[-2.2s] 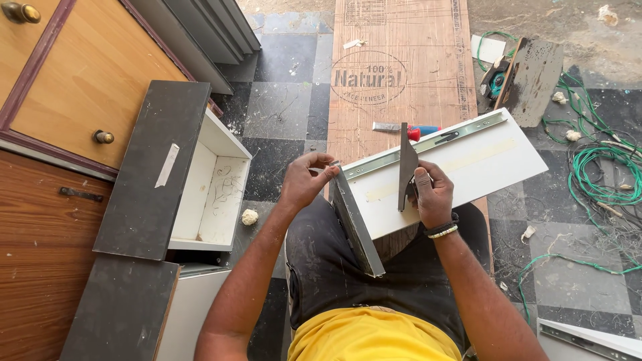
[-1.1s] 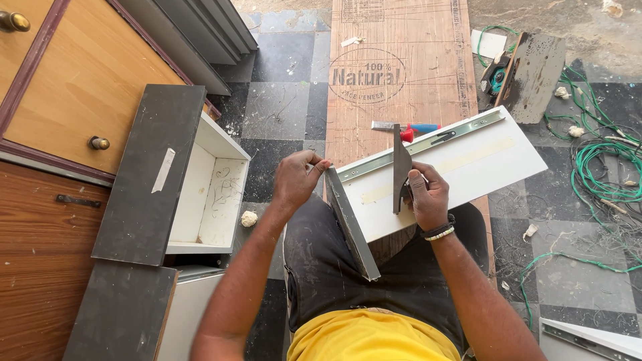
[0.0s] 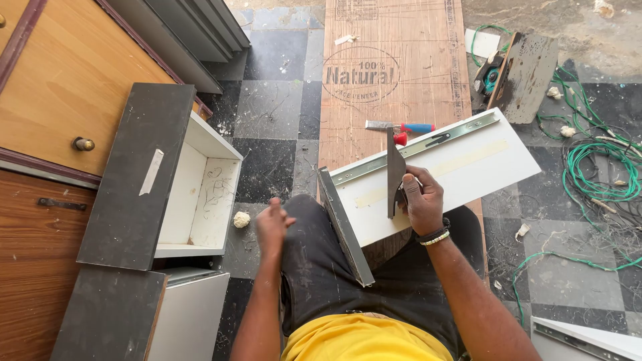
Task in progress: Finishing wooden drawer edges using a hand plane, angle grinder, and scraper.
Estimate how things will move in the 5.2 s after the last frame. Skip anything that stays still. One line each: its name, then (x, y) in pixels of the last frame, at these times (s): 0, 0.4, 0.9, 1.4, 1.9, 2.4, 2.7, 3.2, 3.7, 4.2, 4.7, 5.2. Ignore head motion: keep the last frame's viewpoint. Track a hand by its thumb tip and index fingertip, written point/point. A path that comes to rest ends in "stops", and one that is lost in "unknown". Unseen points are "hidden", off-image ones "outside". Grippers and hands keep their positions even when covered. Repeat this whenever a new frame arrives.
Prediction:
white drawer with dark grey front: (425, 180) (423, 184) (420, 183) (417, 186) (412, 181) (412, 187) (411, 184) (420, 189) (418, 186) (421, 191) (418, 190) (406, 194)
black hand plane with red knob: (396, 170) (393, 174) (390, 176) (352, 260) (312, 209) (311, 159) (422, 270) (384, 278) (332, 220) (350, 269) (305, 162) (464, 291)
left hand: (274, 198)/(283, 217) (356, 247)/(325, 217) (333, 219)/(308, 191) (302, 174)/(315, 190) (303, 175)/(311, 184) (303, 181)/(312, 193) (299, 183)/(309, 186) (304, 179)/(323, 185) (307, 177)/(316, 190) (309, 183)/(318, 196) (301, 183)/(311, 197) (302, 203)/(298, 189)
right hand: (405, 176)/(400, 169) (403, 179)/(398, 172) (402, 181)/(396, 176) (353, 289)/(350, 270) (308, 230)/(311, 220) (312, 168)/(315, 159) (437, 265)/(424, 261) (387, 300)/(387, 281) (328, 243)/(335, 234) (345, 283)/(348, 272) (303, 175)/(306, 165) (493, 299)/(454, 280)

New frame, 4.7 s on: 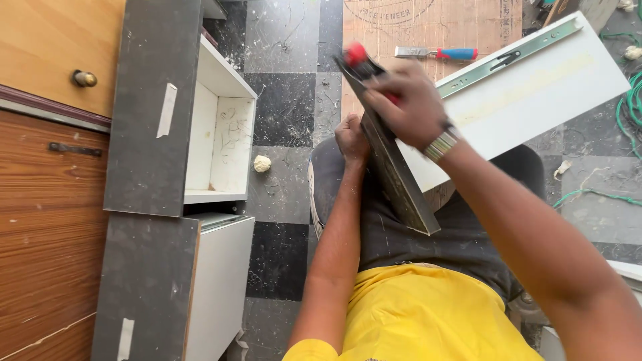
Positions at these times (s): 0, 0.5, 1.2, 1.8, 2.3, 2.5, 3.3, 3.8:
white drawer with dark grey front: (490, 115) (485, 117) (482, 135) (484, 130) (476, 135) (473, 129) (473, 121) (473, 124)
black hand plane with red knob: (373, 82) (549, 227) (510, 237) (422, 209) (366, 112) (393, 173) (374, 142) (478, 146)
left hand: (351, 113)/(362, 129) (365, 134)/(354, 119) (420, 228)/(377, 180) (353, 122)/(367, 136) (349, 124)/(365, 131) (348, 125)/(363, 133) (347, 119)/(361, 124) (347, 133)/(357, 136)
right hand: (373, 99)/(373, 87) (587, 234)/(534, 214) (547, 253)/(505, 229) (426, 238)/(425, 211) (357, 129)/(358, 117) (387, 198)/(388, 182) (370, 150)/(370, 134) (488, 154)/(483, 147)

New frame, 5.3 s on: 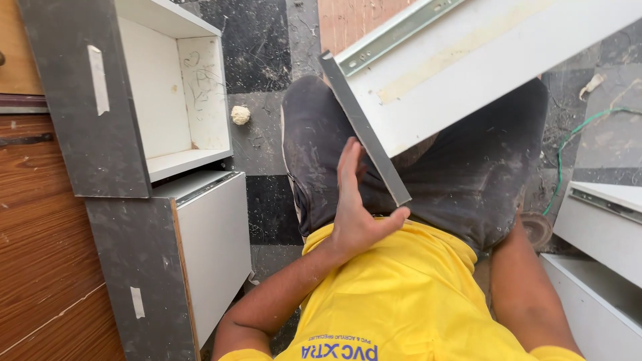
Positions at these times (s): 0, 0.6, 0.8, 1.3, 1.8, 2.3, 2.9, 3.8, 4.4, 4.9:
white drawer with dark grey front: (466, 65) (453, 61) (451, 55) (449, 55) (413, 69) (375, 67) (397, 75) (377, 82) (394, 66) (376, 91)
left hand: (403, 208)/(359, 144) (406, 204)/(395, 185) (410, 203)/(395, 182) (404, 219)/(393, 175) (371, 168)/(371, 158) outside/(290, 3) (247, 93)/(275, 97) (348, 149)/(348, 136) (334, 145)/(335, 144) (372, 160)/(371, 156)
right hand: (515, 173)/(509, 162) (527, 173)/(533, 166) (530, 172)/(538, 168) (428, 202)/(428, 168) (406, 209)/(405, 171) (461, 155)/(448, 121) (441, 171)/(418, 142) (420, 160)/(421, 144) (452, 167)/(454, 156) (549, 195)/(585, 254)

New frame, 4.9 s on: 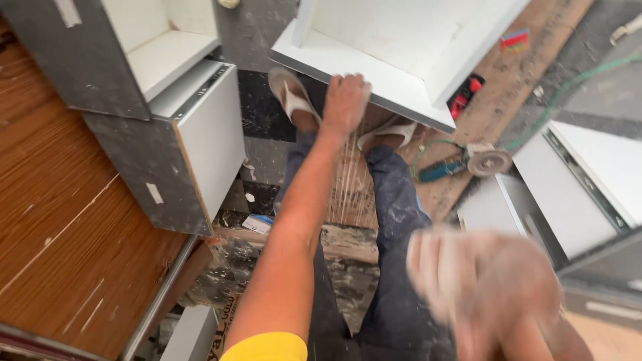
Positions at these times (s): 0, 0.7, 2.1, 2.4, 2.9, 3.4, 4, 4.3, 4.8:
white drawer with dark grey front: (391, 40) (380, 31) (411, 16) (330, 34) stops
left hand: (364, 97)/(365, 93) (336, 115)/(340, 94) (371, 104)/(358, 112) (378, 120)/(380, 124) (379, 130)/(391, 137) (380, 124)/(385, 145) (380, 120)/(380, 142) stops
right hand: (472, 272)/(477, 300) (252, 279)/(270, 265) unknown

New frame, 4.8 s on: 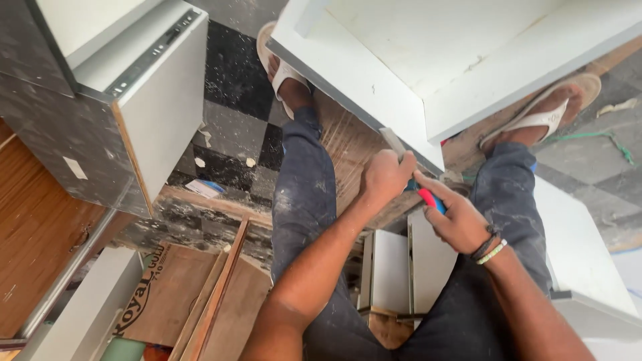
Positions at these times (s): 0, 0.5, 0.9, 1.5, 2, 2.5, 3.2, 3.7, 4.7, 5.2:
white drawer with dark grey front: (431, 55) (431, 55) (431, 55) (431, 55) (354, 40) (420, 24) stops
chisel with blue and red handle: (415, 180) (410, 173) (408, 170) (421, 166) (429, 192) (412, 160) (404, 154) (407, 155) (409, 165) (399, 160)
left hand: (409, 147)/(396, 162) (406, 148)/(394, 165) (406, 144)/(394, 161) (403, 135)/(388, 157) (300, 102)/(296, 70) (376, 106)/(351, 119) (395, 117)/(388, 143) (397, 118)/(389, 147) (391, 117)/(381, 142) (384, 114)/(383, 133)
right hand: (423, 208)/(414, 169) (422, 201)/(411, 165) (418, 204)/(410, 174) (424, 204)/(423, 163) (424, 215)/(434, 175) (415, 180)/(414, 150) (417, 177)/(412, 148) (416, 179)/(412, 150) (414, 183)/(410, 154) (409, 187)/(403, 156)

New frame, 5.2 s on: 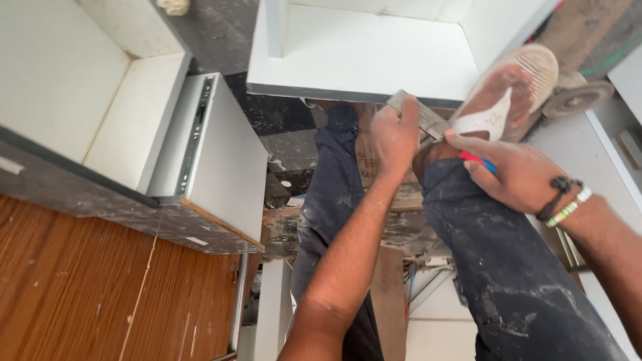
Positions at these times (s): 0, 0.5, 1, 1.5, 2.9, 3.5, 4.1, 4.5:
chisel with blue and red handle: (449, 142) (451, 137) (460, 140) (423, 124) (437, 125) (429, 125) (417, 108) (414, 107)
left hand: (409, 97)/(418, 115) (413, 94)/(420, 117) (419, 96)/(413, 117) (387, 90)/(394, 116) (391, 82)/(399, 111) (386, 81)/(392, 99) (375, 76)/(383, 100) (368, 73)/(380, 98)
right hand: (474, 171)/(454, 134) (474, 160)/(456, 124) (482, 167)/(461, 134) (449, 152)/(428, 117) (462, 148)/(440, 113) (454, 146)/(429, 114) (439, 137)/(416, 104) (435, 135)/(417, 102)

